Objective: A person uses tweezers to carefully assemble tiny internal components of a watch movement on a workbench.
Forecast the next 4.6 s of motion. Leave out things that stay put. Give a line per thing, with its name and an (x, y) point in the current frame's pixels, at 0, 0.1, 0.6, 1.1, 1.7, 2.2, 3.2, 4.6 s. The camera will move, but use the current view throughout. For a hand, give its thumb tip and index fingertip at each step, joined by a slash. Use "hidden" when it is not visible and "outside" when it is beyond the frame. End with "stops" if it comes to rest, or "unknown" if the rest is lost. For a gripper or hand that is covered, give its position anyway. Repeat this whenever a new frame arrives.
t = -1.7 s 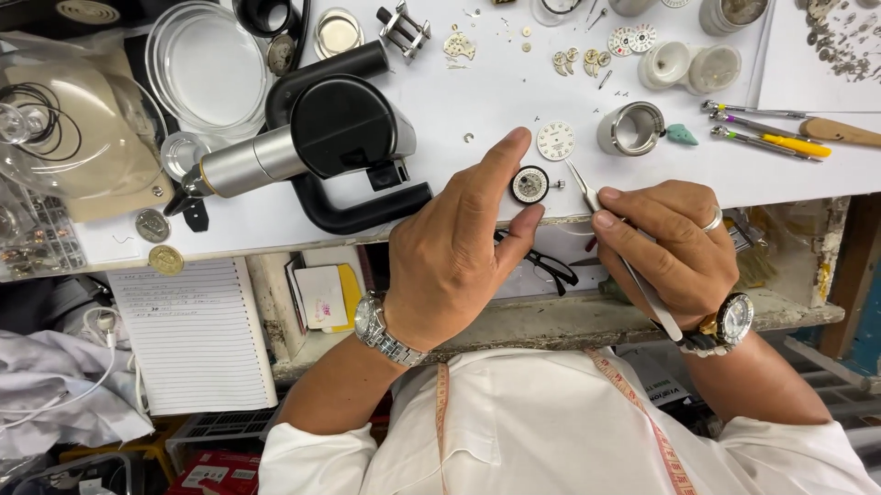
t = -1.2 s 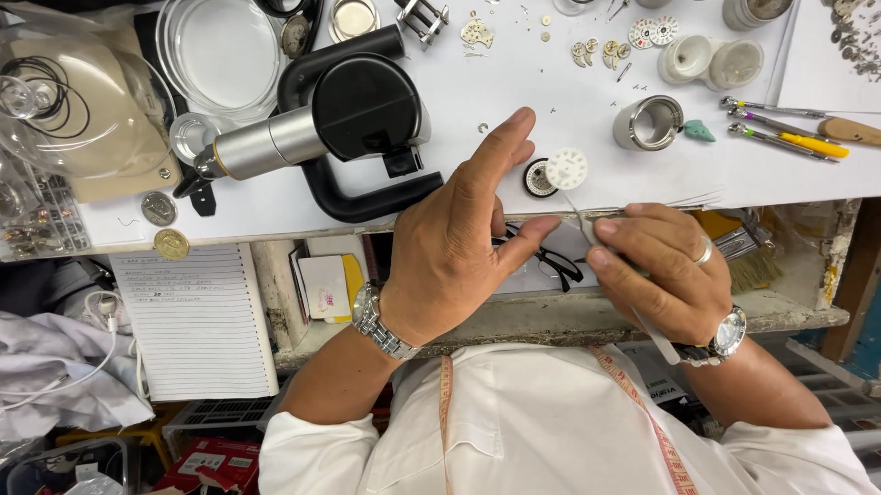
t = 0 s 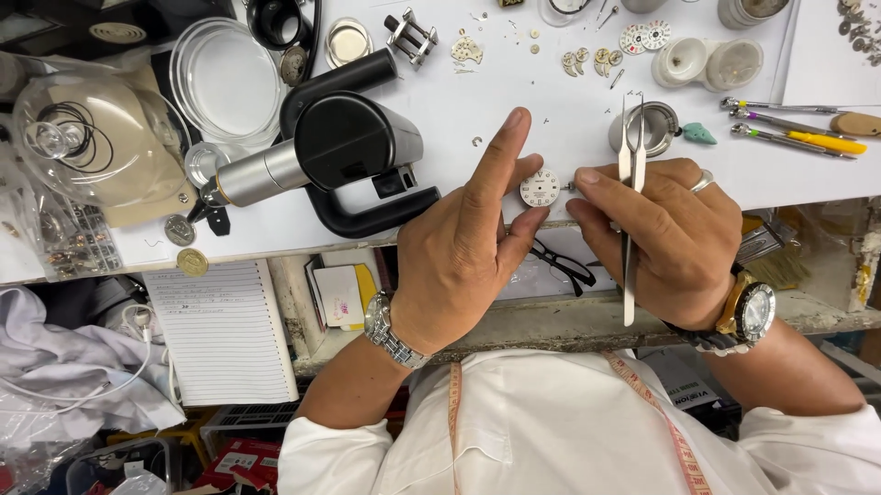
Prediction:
steel tweezers: (630, 206) (627, 204) (625, 209) (618, 206) (618, 207) (620, 206) (614, 206) (684, 338)
white watch dial: (540, 188) (540, 187) (538, 186) (537, 187) (540, 187) (544, 188) (542, 187) (577, 311)
black-rimmed watch movement: (540, 190) (539, 189) (539, 188) (538, 189) (541, 189) (544, 189) (542, 189) (574, 307)
left hand: (541, 198)/(517, 136) (540, 196)/(518, 138) (540, 198)/(516, 138) (540, 195)/(517, 144) (532, 192)/(521, 146) (537, 197)/(520, 145) (537, 195)/(523, 144) (581, 329)/(547, 273)
right hand: (578, 195)/(590, 179) (578, 190)/(589, 177) (575, 191)/(584, 182) (566, 189)/(575, 176) (572, 187)/(575, 179) (573, 184)/(578, 180) (571, 184)/(570, 179) (593, 312)/(600, 297)

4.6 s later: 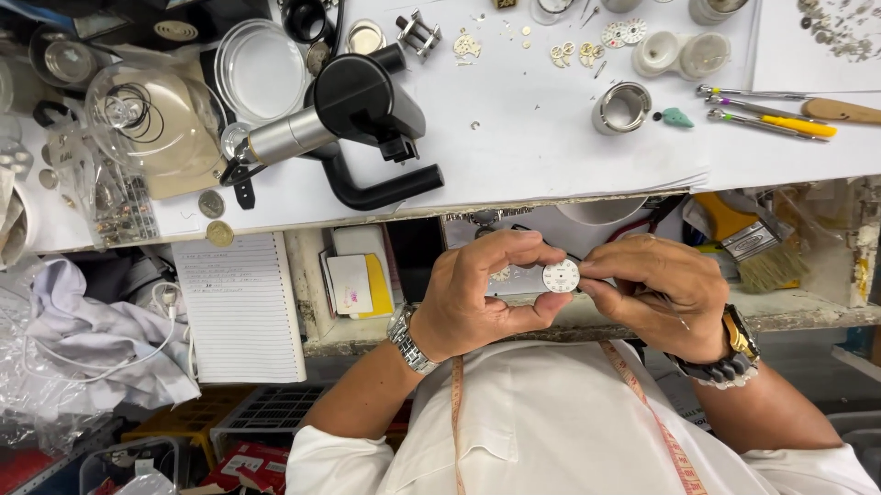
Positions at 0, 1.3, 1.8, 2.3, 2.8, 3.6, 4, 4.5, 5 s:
steel tweezers: (663, 305) (665, 240) (663, 241) (658, 239) (659, 245) (659, 245) (661, 246) (662, 220) (673, 244)
white watch dial: (560, 275) (578, 149) (579, 150) (585, 147) (587, 146) (582, 143) (567, 149) (538, 155) (532, 169)
black-rimmed watch movement: (560, 276) (566, 157) (566, 158) (571, 156) (573, 153) stops
left hand: (568, 297)/(531, 236) (572, 168)/(566, 95) (575, 164)/(565, 95) (590, 174)/(561, 93) (582, 169)/(562, 96) (590, 174)/(549, 66) (574, 171)/(528, 63) (542, 179)/(506, 72) (542, 188)/(500, 83)
right hand: (580, 284)/(586, 269) (632, 218)/(638, 204) (628, 214)/(635, 205) (629, 205)/(631, 203) (630, 218)/(627, 211) (628, 217)/(642, 211) (625, 211)/(641, 205) (640, 195)/(631, 183) (649, 205)/(644, 205)

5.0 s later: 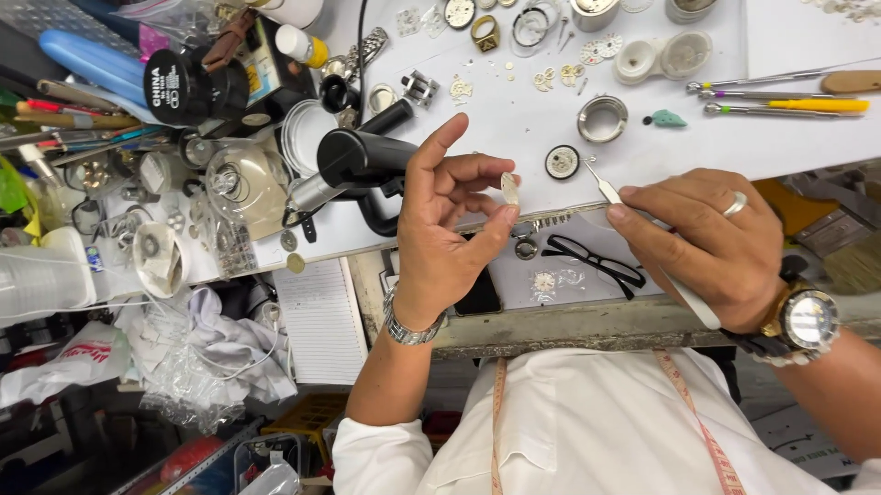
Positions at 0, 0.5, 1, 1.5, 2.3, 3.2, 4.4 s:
steel tweezers: (651, 247) (644, 240) (645, 238) (741, 280) (722, 356) (715, 296) hidden
white watch dial: (509, 190) (517, 169) stops
left hand: (514, 207)/(460, 125) (514, 186)/(509, 113) (595, 405)/(612, 382) (622, 428)/(565, 396) (565, 389)/(563, 328) (547, 337)/(518, 337) (615, 295)/(599, 263)
right hand: (626, 211)/(615, 212) (626, 208)/(610, 210) (624, 213)/(615, 210) (694, 258)/(692, 237) (693, 361)/(657, 350) (678, 285)/(689, 286) (675, 287)/(671, 281)

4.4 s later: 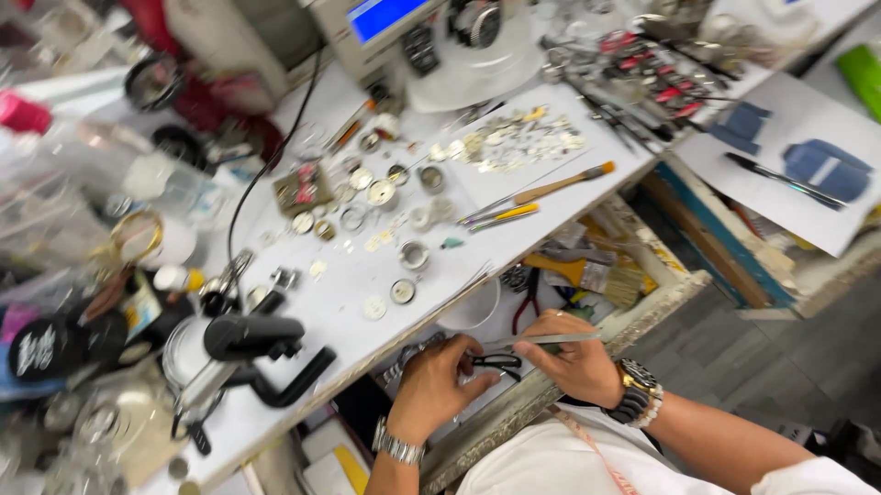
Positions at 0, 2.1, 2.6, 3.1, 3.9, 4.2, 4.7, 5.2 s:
steel tweezers: hidden hidden hidden hidden (594, 351) (565, 383) (567, 378) (573, 376)
right hand: (519, 348)/(519, 347) outside unknown

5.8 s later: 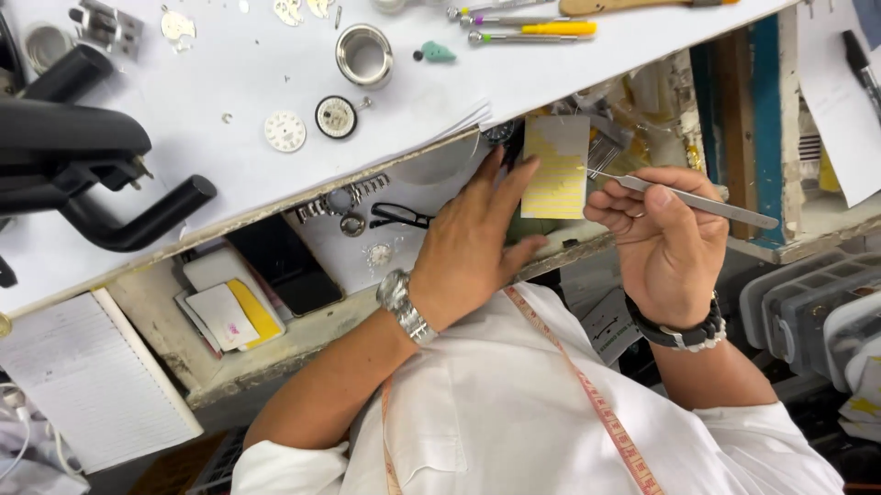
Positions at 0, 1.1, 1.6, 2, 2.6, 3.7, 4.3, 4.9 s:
steel tweezers: (681, 197) (466, 194) (452, 166) (454, 167) (451, 168) (438, 171) (444, 170) (425, 176)
tiny yellow adhesive tab: hidden (372, 110) (357, 91) (357, 90) (356, 95) hidden hidden hidden
left hand: (535, 234)/(529, 162) (343, 176)/(287, 156) (338, 122)/(263, 92) (360, 133)/(261, 85) (336, 122)/(253, 65) (310, 130)/(300, 80) (316, 125)/(302, 70) (326, 117)/(272, 61)
right hand: (655, 191)/(642, 176) (441, 168)/(430, 164) (429, 135)/(414, 136) (429, 135)/(416, 136) (431, 142)/(410, 137) (414, 144)/(393, 139) (418, 150)/(406, 134) (409, 149)/(387, 141)

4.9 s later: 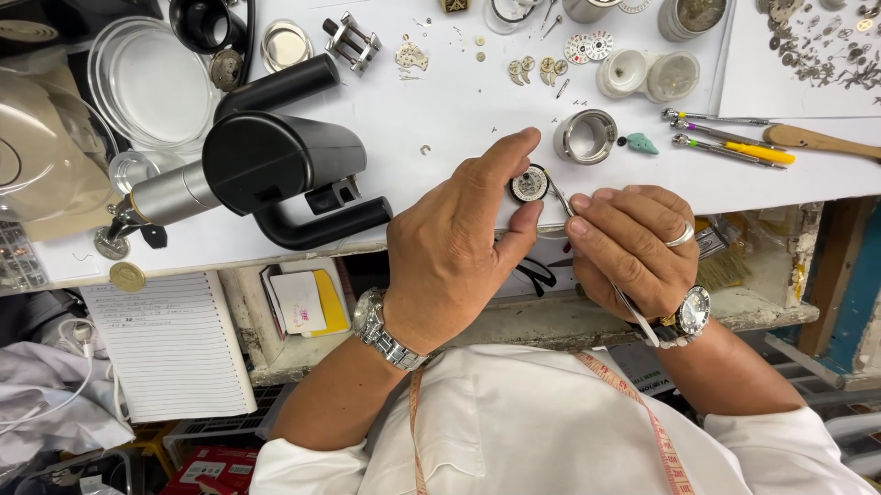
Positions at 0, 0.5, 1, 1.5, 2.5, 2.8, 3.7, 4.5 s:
steel tweezers: (603, 264) (605, 264) (605, 263) (607, 264) (609, 261) (608, 260) (620, 265) (635, 270)
right hand: (588, 233)/(575, 223) (588, 235)/(578, 224) (588, 238)/(578, 224) (592, 234)/(580, 224) (593, 236)/(582, 224) (588, 234)/(580, 223) (596, 239)/(591, 226) (612, 230)/(604, 228)

